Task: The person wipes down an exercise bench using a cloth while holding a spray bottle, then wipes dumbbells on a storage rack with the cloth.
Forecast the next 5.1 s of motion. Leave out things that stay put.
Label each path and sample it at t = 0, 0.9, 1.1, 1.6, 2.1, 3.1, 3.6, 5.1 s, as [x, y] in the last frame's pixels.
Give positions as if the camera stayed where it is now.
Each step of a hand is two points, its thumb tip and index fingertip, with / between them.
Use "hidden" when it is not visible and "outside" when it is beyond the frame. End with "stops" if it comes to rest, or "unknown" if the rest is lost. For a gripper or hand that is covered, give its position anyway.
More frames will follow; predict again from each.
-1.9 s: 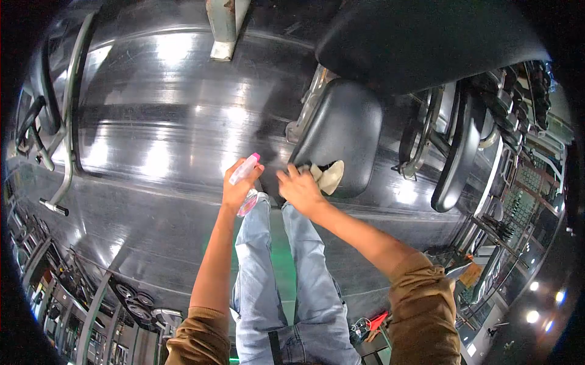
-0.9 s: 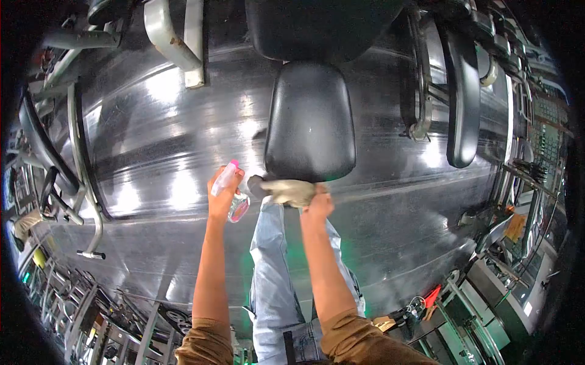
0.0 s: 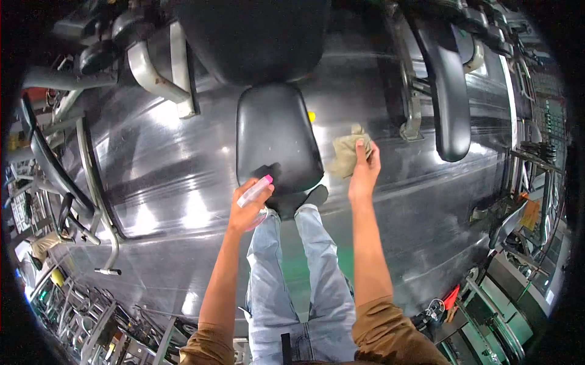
clear spray bottle with pink nozzle: [254, 196] [527, 251] hidden hidden hidden hidden hidden hidden
beige cleaning cloth: [347, 153] [527, 208] [542, 193] hidden hidden hidden hidden hidden
left hand: [271, 186]/[266, 193] [561, 189]/[537, 192] unknown
right hand: [361, 142]/[363, 139] [546, 199]/[541, 172] [557, 182]/[555, 153] unknown

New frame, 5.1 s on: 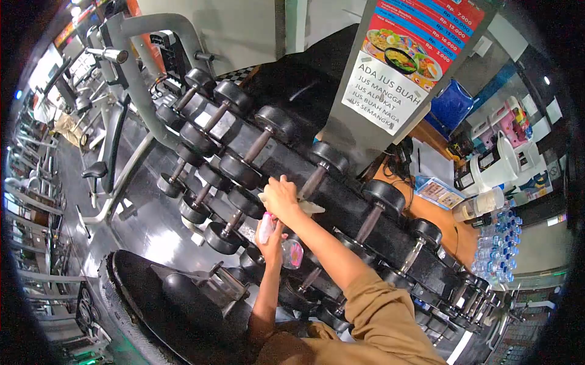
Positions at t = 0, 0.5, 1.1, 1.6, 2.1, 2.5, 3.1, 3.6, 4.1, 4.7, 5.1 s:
clear spray bottle with pink nozzle: [276, 239] [276, 238] [277, 239] [277, 238] [274, 235] [273, 234] [267, 248] [282, 228] [289, 206] [277, 196] [282, 191]
beige cleaning cloth: [305, 206] [279, 202] [300, 203] [307, 232] [305, 236] [301, 240] [300, 240] [330, 224] [336, 224] [306, 190] [321, 190]
left hand: [280, 220]/[274, 216] [281, 220]/[275, 215] [284, 222]/[278, 219] [285, 219]/[279, 217] [284, 218]/[278, 216] [285, 219]/[280, 221] [274, 230]/[272, 234] [293, 212]/[290, 219] [302, 199]/[292, 206] [286, 186]/[282, 183] [294, 183]/[289, 176]
right hand: [266, 200]/[268, 193] [280, 207]/[283, 198] [268, 200]/[273, 193] [309, 231]/[310, 227] [309, 229]/[310, 224] [317, 226]/[314, 226] [304, 228]/[312, 218] [333, 208]/[339, 198] [338, 209]/[344, 199] [308, 197]/[304, 185] [321, 180]/[319, 167]

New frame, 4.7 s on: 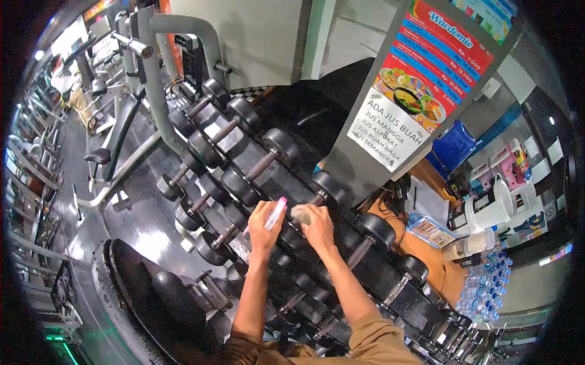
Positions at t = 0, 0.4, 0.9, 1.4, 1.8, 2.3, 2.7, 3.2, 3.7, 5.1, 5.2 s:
clear spray bottle with pink nozzle: [273, 216] [279, 213] [279, 214] [282, 211] [276, 209] [278, 210] [277, 211] [280, 211] [301, 194] [290, 193] [290, 192]
beige cleaning cloth: [302, 214] [316, 217] [315, 221] [309, 229] [313, 225] [304, 215] [313, 222] [309, 211] [338, 205] [332, 190] [326, 184]
left hand: [283, 208]/[280, 205] [291, 206]/[287, 200] [292, 210]/[287, 201] [288, 210]/[288, 199] [287, 205]/[283, 198] [287, 206]/[283, 200] [287, 208]/[282, 201] [293, 206]/[285, 201] [322, 184]/[310, 188] [299, 181]/[297, 186] [299, 182]/[296, 187]
right hand: [303, 222]/[301, 209] [317, 207]/[317, 194] [316, 219]/[313, 208] [305, 226]/[313, 219] [309, 218]/[317, 212] [305, 203]/[304, 200] [308, 198]/[307, 197] [308, 207]/[308, 196] [350, 196]/[354, 190] [328, 177]/[329, 173] [322, 174]/[324, 170]

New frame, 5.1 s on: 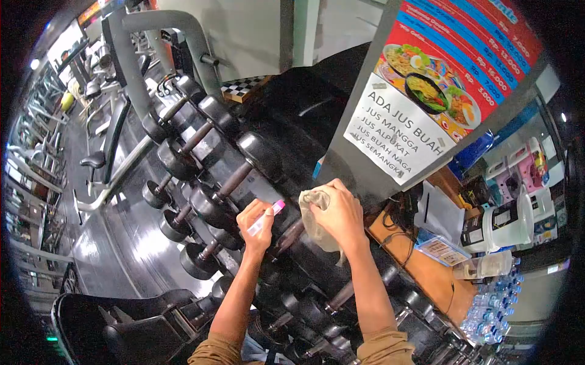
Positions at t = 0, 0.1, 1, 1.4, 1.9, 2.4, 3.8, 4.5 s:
beige cleaning cloth: [316, 217] [310, 208] [315, 223] [322, 231] [314, 230] [328, 217] [316, 226] hidden
left hand: [272, 208]/[271, 211] [272, 208]/[271, 212] [273, 210]/[272, 211] [275, 209]/[273, 211] [273, 206]/[273, 210] [275, 208]/[273, 210] [277, 210]/[276, 209] [257, 201]/[264, 203]
right hand: [312, 201]/[314, 194] [304, 195]/[308, 188] [329, 213]/[337, 202] [341, 225]/[349, 220] [333, 217]/[343, 210] [317, 188]/[311, 185] [323, 228]/[326, 211] [274, 209]/[282, 205]

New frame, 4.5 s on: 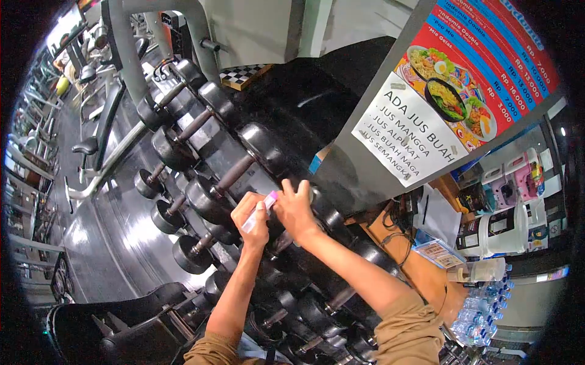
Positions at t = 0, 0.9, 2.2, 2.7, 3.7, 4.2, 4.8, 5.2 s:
clear spray bottle with pink nozzle: [256, 214] [265, 217] [291, 348] [296, 338] [285, 319] stops
beige cleaning cloth: hidden [318, 251] outside [339, 361] [334, 346] [314, 332] [325, 337] [318, 329]
left hand: [262, 199]/[268, 201] [273, 205]/[274, 207] [310, 347]/[301, 347] [316, 340]/[301, 336] [312, 319]/[298, 309] [300, 310]/[295, 302] [311, 318]/[301, 306] [310, 317]/[301, 303]
right hand: [276, 206]/[284, 201] [321, 255]/[319, 240] [351, 361]/[354, 347] [348, 355]/[356, 343] [338, 341]/[348, 334] [314, 333]/[317, 327] [333, 336]/[345, 330] [341, 330]/[345, 320]

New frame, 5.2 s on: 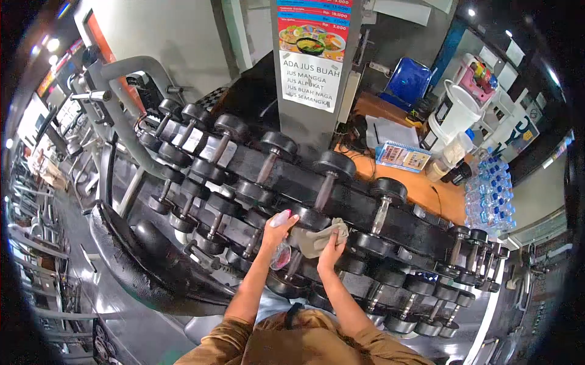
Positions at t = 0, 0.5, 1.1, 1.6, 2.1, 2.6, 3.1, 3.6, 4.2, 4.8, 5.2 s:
clear spray bottle with pink nozzle: [280, 231] [280, 232] [268, 243] [257, 247] [263, 243] [260, 246] [261, 250] [266, 246] [265, 245] [288, 196] [287, 202]
beige cleaning cloth: [317, 239] [325, 242] [299, 232] [287, 226] [299, 225] [305, 231] [311, 237] [302, 218] [322, 230] [332, 245] [340, 212]
left hand: [298, 216]/[291, 216] [297, 217]/[290, 214] [278, 227]/[277, 231] [264, 230]/[263, 237] [272, 228]/[271, 232] [267, 231]/[266, 231] [269, 232]/[269, 235] [275, 230]/[276, 232] [274, 229]/[274, 230] [314, 184]/[304, 194] [312, 189]/[302, 194]
right hand: [335, 230]/[338, 225] [336, 231]/[337, 229] [289, 213]/[288, 209] [296, 221]/[293, 212] [306, 226]/[296, 213] [284, 225]/[286, 222] [313, 239]/[308, 237] [293, 236]/[295, 233] [333, 230]/[319, 222] [335, 248]/[333, 232] [344, 203]/[348, 191]

